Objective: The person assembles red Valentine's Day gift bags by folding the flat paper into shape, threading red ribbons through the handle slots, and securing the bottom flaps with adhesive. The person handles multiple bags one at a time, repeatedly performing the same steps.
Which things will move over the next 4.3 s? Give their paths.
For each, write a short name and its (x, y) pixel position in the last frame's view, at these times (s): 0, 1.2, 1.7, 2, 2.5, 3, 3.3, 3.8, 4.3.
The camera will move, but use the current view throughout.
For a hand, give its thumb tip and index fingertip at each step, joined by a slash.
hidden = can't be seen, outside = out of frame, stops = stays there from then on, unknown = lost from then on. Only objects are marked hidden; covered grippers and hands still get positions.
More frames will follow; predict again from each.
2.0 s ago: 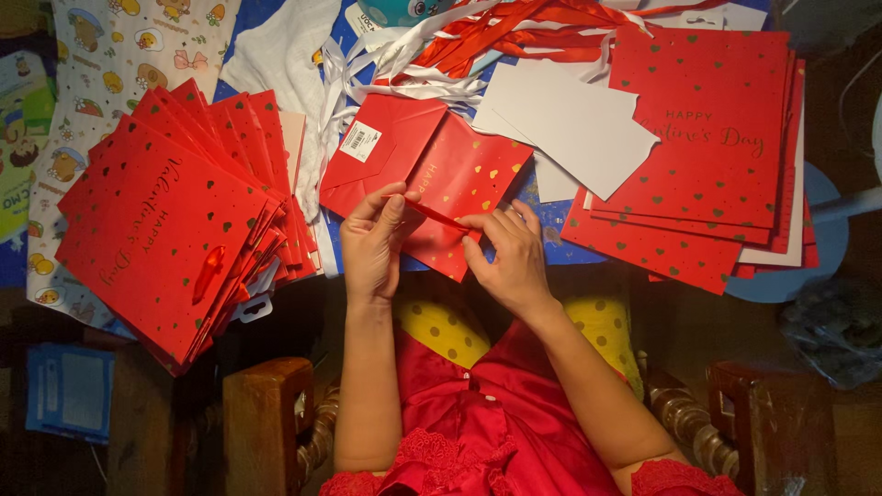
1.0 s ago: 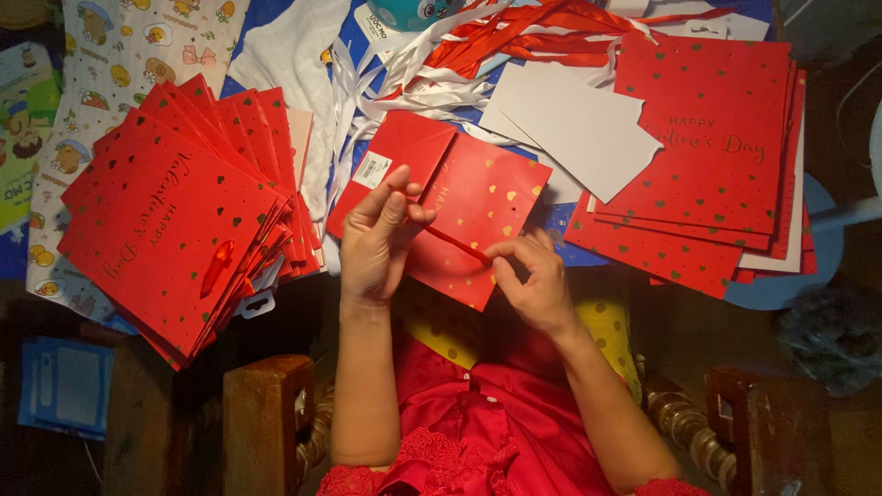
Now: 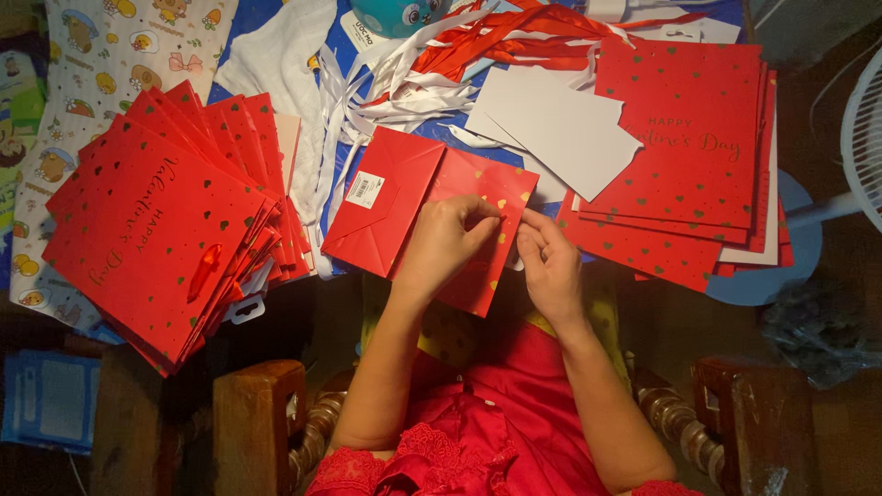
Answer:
red Valentine's gift bag: (431, 218) (474, 237) (488, 241) (495, 247) (494, 247) (492, 244) (490, 241) (490, 242) (485, 217)
red satin ribbon: (469, 255) (509, 262) (519, 262) (530, 262) (537, 258) (566, 237) (568, 231) (550, 251) (511, 227)
left hand: (497, 220)/(495, 214) (510, 228)/(511, 206) (513, 229)/(513, 211) (526, 234)/(526, 217) (535, 242)/(535, 225) (542, 249)/(543, 233) (545, 257)/(539, 232) (525, 270)/(525, 252) (501, 268)/(511, 247)
right hand: (523, 234)/(520, 208) (554, 244)/(557, 239) (563, 244)/(568, 241) (584, 238)/(584, 238) (597, 233)/(592, 231) (610, 228)/(604, 226) (614, 223)/(607, 220) (587, 251)/(577, 246) (540, 310)/(513, 293)

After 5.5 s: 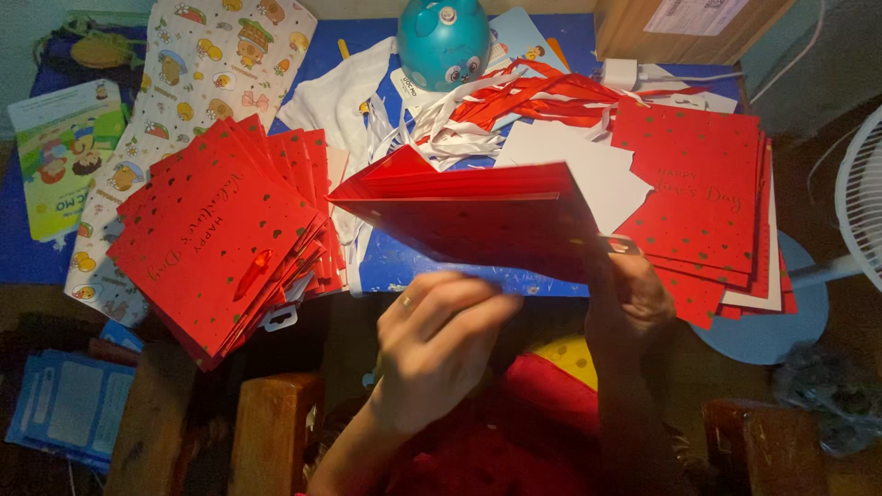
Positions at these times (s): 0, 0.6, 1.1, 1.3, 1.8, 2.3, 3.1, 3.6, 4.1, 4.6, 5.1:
red Valentine's gift bag: (469, 218) (453, 241) (446, 248) (447, 244) (448, 247) (444, 247) (453, 248) (453, 249) (433, 267) stops
red satin ribbon: hidden hidden hidden hidden (458, 133) (443, 130) (521, 102) (754, 170) (575, 314) (540, 272) (487, 310)
left hand: (491, 305)/(506, 297) (516, 276)/(513, 247) (512, 269)/(505, 246) (514, 268)/(504, 248) (523, 265)/(508, 240) (515, 266)/(503, 247) (522, 265)/(511, 236) (521, 266)/(508, 237) (501, 293)/(483, 273) (505, 295)/(489, 270) (471, 294)/(474, 271)
right hand: (593, 255)/(594, 254) (553, 261)/(563, 230) (435, 152)/(437, 144) (408, 134)/(406, 127) (453, 137)/(453, 130) (424, 153)/(418, 144) (526, 94)/(524, 95) (748, 125)/(736, 115) (597, 282)/(594, 289) (540, 271)/(540, 268) (498, 297)/(502, 292)

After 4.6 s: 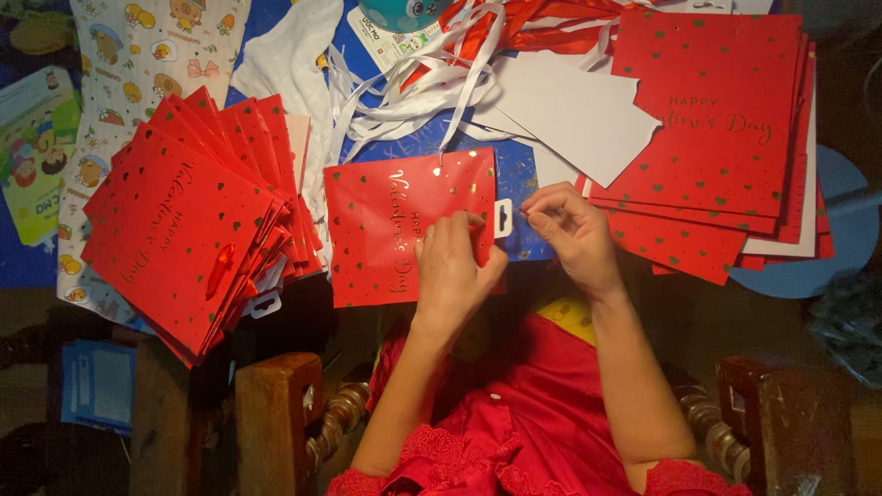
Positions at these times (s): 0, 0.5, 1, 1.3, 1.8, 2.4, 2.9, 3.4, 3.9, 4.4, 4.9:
red satin ribbon: (531, 220) (475, 267) (474, 267) (483, 261) (482, 259) (470, 249) (459, 247) (434, 241) (403, 236) (425, 244) (458, 243)
left hand: (495, 248)/(475, 223) (458, 251)/(461, 225) (462, 257)/(462, 234) (458, 251)/(460, 231) (470, 253)/(466, 247) (458, 244)/(459, 239) (435, 244)/(437, 242) (385, 236)/(387, 235) (316, 232)/(320, 225) (364, 212)/(363, 198) (454, 203)/(451, 197)
right hand: (531, 219)/(531, 216) (486, 251)/(491, 246) (486, 254)/(493, 248) (484, 253)/(491, 245) (489, 252)/(491, 242) (483, 250)/(481, 232) (486, 249)/(482, 232) (486, 248)/(482, 230) (485, 247)/(481, 229) (487, 245)/(490, 215) (484, 248)/(489, 183)

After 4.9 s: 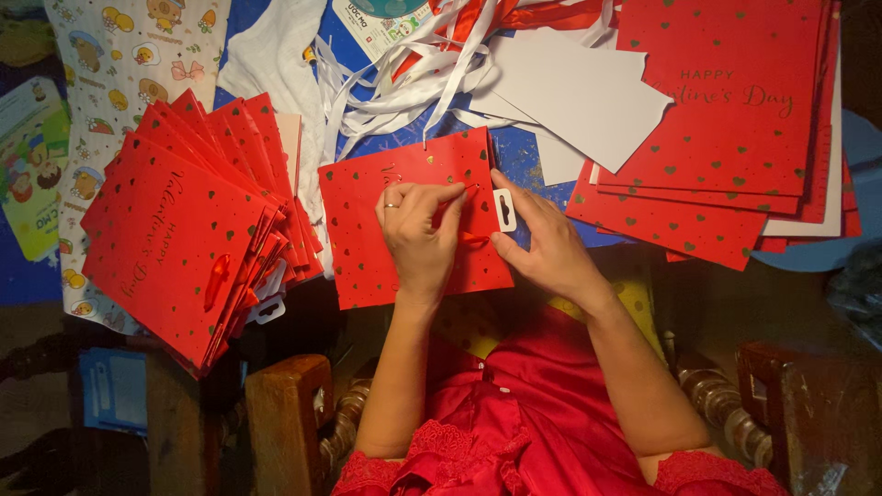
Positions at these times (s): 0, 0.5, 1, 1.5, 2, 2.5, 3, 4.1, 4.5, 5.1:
red satin ribbon: (469, 237) (473, 206) (476, 237) (471, 238) (467, 241) (453, 212) (465, 202) (513, 165) (516, 162) (511, 201)
left hand: (462, 195)/(458, 189) (470, 191)/(467, 187) (474, 197)/(472, 189) (473, 199)/(471, 190) (464, 198)/(463, 183) (457, 205)/(425, 157) (447, 218)/(441, 168) (485, 221)/(463, 175) (511, 240)/(471, 167) (478, 225)/(461, 172)
right hand: (495, 239)/(498, 172) (494, 240)/(493, 173) (509, 232)/(490, 181) (488, 193)/(488, 172) (487, 195)/(494, 183) (513, 179)/(511, 176) (530, 169)/(525, 170) (580, 156)/(570, 152) (578, 157)/(569, 152) (546, 179)/(538, 177)

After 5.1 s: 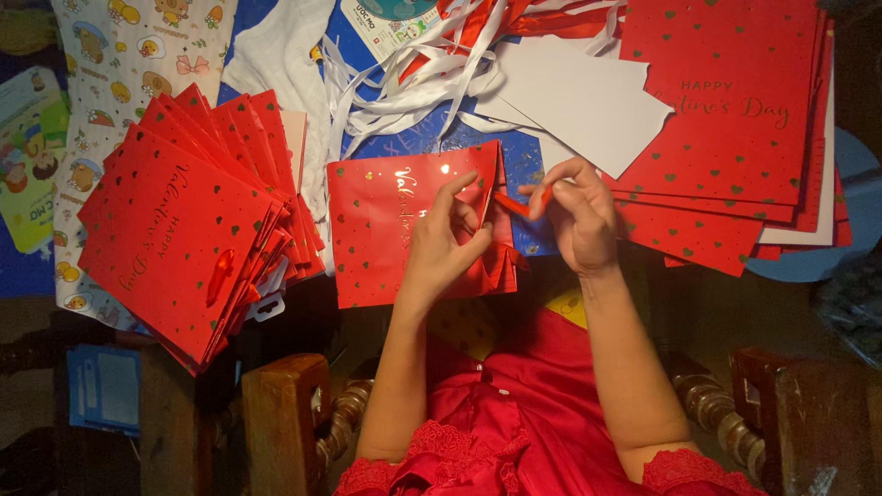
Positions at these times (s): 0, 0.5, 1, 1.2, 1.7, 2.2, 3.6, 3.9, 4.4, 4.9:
red Valentine's gift bag: (420, 225) (418, 218) (428, 217) (437, 215) (476, 204) (460, 195) (403, 201) (425, 184) (442, 182) (447, 177)
red satin ribbon: (521, 205) (489, 237) (480, 208) (466, 222) (481, 212) (449, 202) hidden hidden hidden hidden
left hand: (487, 228)/(471, 175) (473, 231)/(476, 198) (457, 250)/(453, 208) (442, 259)/(434, 221) (453, 279)/(445, 253) (443, 263)/(414, 225) (369, 259)/(325, 245) (389, 239)/(336, 195) (480, 186)/(455, 138) outside
right hand: (556, 185)/(548, 183) (509, 260)/(489, 255) (505, 271)/(487, 266) (547, 288)/(517, 284) (608, 389)/(576, 339) (517, 399)/(512, 307) (561, 326)/(537, 261) (491, 228)/(483, 206) (498, 193)/(495, 181) (500, 186)/(498, 174)

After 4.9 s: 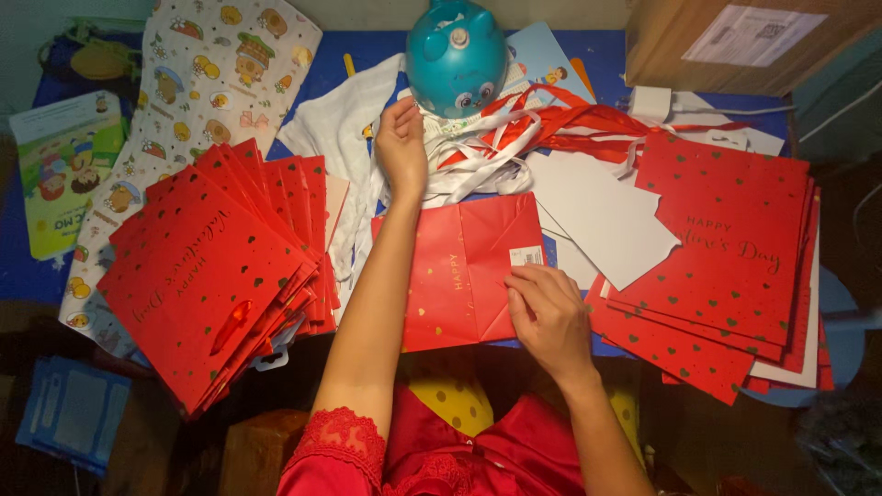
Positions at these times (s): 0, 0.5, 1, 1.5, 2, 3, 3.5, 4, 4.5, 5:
left hand: (421, 87)/(412, 64) (436, 87)/(416, 72) (429, 85)/(411, 70) (425, 77)/(420, 79) (424, 77)/(418, 79) (481, 254)/(485, 233) (486, 260)/(484, 247) (482, 251)/(480, 248) (470, 241)/(464, 240) (440, 277)/(436, 261)
right hand: (512, 289)/(511, 279) (512, 286)/(510, 276) (513, 286)/(511, 276) (512, 285)/(510, 275) (512, 284)/(510, 272) (497, 236)/(498, 240) (495, 238)/(496, 241) (491, 239)/(494, 243) (494, 238)/(497, 241) (497, 257)/(483, 263)

